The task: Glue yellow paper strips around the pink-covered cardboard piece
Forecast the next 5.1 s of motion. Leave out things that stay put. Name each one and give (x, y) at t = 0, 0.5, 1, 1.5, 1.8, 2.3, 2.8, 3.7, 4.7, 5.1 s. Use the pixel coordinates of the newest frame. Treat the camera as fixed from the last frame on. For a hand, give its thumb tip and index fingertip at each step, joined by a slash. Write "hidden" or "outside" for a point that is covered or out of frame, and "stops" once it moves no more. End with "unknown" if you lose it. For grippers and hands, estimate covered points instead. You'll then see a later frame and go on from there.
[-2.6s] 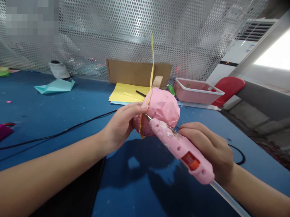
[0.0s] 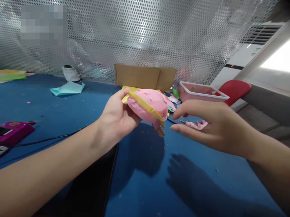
pink-covered cardboard piece: (149, 106) (150, 106) (161, 114) (163, 87) (162, 87) (172, 109) (194, 125) (180, 145) (163, 88) (164, 96)
yellow paper strip: (136, 98) (151, 98) (160, 109) (144, 43) (146, 30) (151, 95) (162, 113) (178, 135) (100, 71) (128, 61)
left hand: (135, 90)/(145, 87) (131, 93)/(141, 92) (147, 111)/(151, 107) (176, 104)/(177, 96) (182, 113)/(179, 100) (193, 115)/(184, 109) (193, 122)/(195, 116) (155, 133)/(155, 132) (179, 93)/(177, 83) (173, 94)/(178, 93)
right hand: (174, 124)/(175, 123) (164, 121)/(164, 124) (175, 129)/(171, 131) (187, 98)/(186, 102) (178, 99)/(175, 96) (177, 100)/(177, 106) (171, 108)/(174, 113) (161, 125)/(165, 129) (177, 88)/(180, 95) (178, 89)/(175, 93)

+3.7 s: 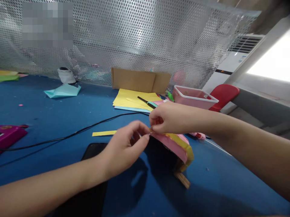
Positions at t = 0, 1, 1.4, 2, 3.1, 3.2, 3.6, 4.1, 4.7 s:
pink-covered cardboard piece: (171, 146) (155, 96) (157, 102) (162, 98) (172, 127) (171, 126) (167, 127) (169, 127) (166, 127)
yellow paper strip: (170, 137) (101, 81) (125, 72) (104, 107) (171, 66) (172, 70) (164, 76) (161, 81) (157, 85)
left hand: (149, 136)/(149, 135) (169, 101)/(168, 92) (165, 100)/(169, 100) (171, 105)/(175, 106) (180, 110)/(184, 119) (179, 109)/(180, 119) (166, 114)/(169, 118) (171, 117)/(172, 123) (170, 118)/(171, 123)
right hand: (156, 129)/(159, 132) (167, 96)/(170, 102) (169, 97)/(167, 99) (173, 105)/(174, 111) (186, 123)/(189, 127) (186, 124)/(190, 128) (183, 131)/(185, 130) (183, 130)/(183, 131) (182, 126)/(183, 130)

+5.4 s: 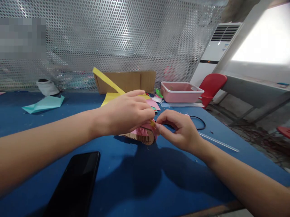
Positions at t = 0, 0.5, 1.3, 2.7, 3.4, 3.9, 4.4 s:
pink-covered cardboard piece: (143, 131) (145, 132) (147, 132) (140, 118) (139, 121) stops
yellow paper strip: (119, 90) (118, 90) (117, 91) (146, 85) (169, 107) (174, 109) (167, 110)
left hand: (149, 121)/(145, 122) (151, 120)/(148, 123) (152, 120)/(148, 126) (151, 142)/(157, 120) (145, 140)/(149, 136) (147, 143)/(155, 131) (147, 142)/(153, 129)
right hand: (157, 125)/(158, 128) (158, 125)/(157, 128) (157, 123)/(153, 123) (153, 135)/(156, 139) (148, 139)/(141, 142) (153, 130)/(151, 136) (150, 130)/(154, 135)

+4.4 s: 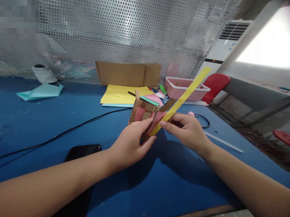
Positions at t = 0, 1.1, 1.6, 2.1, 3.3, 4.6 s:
pink-covered cardboard piece: (148, 115) (153, 111) (154, 111) (151, 115) (148, 115) (144, 117)
yellow paper strip: (180, 101) (150, 72) (156, 71) (176, 75) (181, 100) (182, 106)
left hand: (155, 136)/(162, 122) (164, 127)/(164, 111) (167, 129)/(167, 115) (160, 139)/(162, 115) (155, 133)/(162, 118) (149, 141)/(157, 125)
right hand: (159, 123)/(163, 129) (162, 126)/(166, 132) (165, 129)/(171, 135) (158, 129)/(162, 137) (162, 118)/(167, 132) (157, 127)/(157, 139)

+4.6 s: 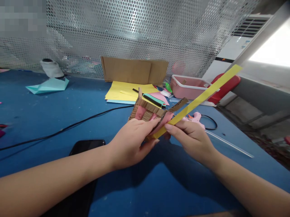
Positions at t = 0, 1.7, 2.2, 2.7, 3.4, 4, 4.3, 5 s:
pink-covered cardboard piece: (151, 114) (143, 109) (145, 111) stops
yellow paper strip: (195, 104) (175, 103) (175, 106) (179, 117) (180, 117) (179, 115) (179, 115) (178, 112)
pink hot glue gun: (195, 120) (191, 122) (266, 83) (190, 133) (176, 138) (175, 141) (176, 141) (180, 139)
left hand: (156, 139)/(165, 123) (145, 124)/(153, 109) (145, 126)/(148, 110) (146, 130)/(149, 121) (146, 132)/(146, 129) (144, 130)/(145, 129) (144, 131)/(145, 129) (145, 129)/(143, 127)
right hand: (165, 125)/(165, 138) (197, 124)/(187, 120) (243, 86)/(236, 85) (187, 133)/(181, 134) (178, 137)/(181, 139) (178, 140)/(176, 136) (180, 141)/(183, 140) (180, 138)/(185, 140)

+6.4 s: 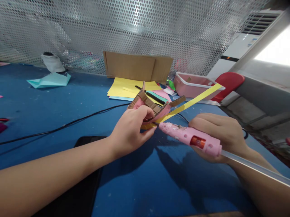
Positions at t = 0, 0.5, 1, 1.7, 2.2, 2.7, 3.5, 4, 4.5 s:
pink-covered cardboard piece: (150, 107) (150, 106) (149, 106) (148, 107) (148, 106) (152, 99) (159, 104) (162, 116) (162, 113)
yellow paper strip: (186, 106) (184, 108) (182, 106) (180, 105) (178, 99) (173, 71) (191, 70) (193, 84) (182, 81)
pink hot glue gun: (190, 137) (191, 136) (191, 136) (193, 133) (194, 125) (235, 108) (200, 114) stops
left hand: (153, 126)/(151, 121) (153, 125)/(159, 114) (152, 125)/(158, 115) (152, 125)/(157, 114) (151, 123)/(154, 111) (154, 110)/(148, 95) (167, 124)/(163, 107) (173, 139)/(174, 115) (169, 137)/(173, 107)
right hand: (189, 137)/(194, 137) (191, 136)/(195, 137) (190, 135)/(198, 138) (193, 132)/(197, 134) (192, 126)/(192, 118) (217, 107)/(220, 100) (180, 119)/(180, 126) (174, 123)/(179, 137) (177, 122)/(177, 132)

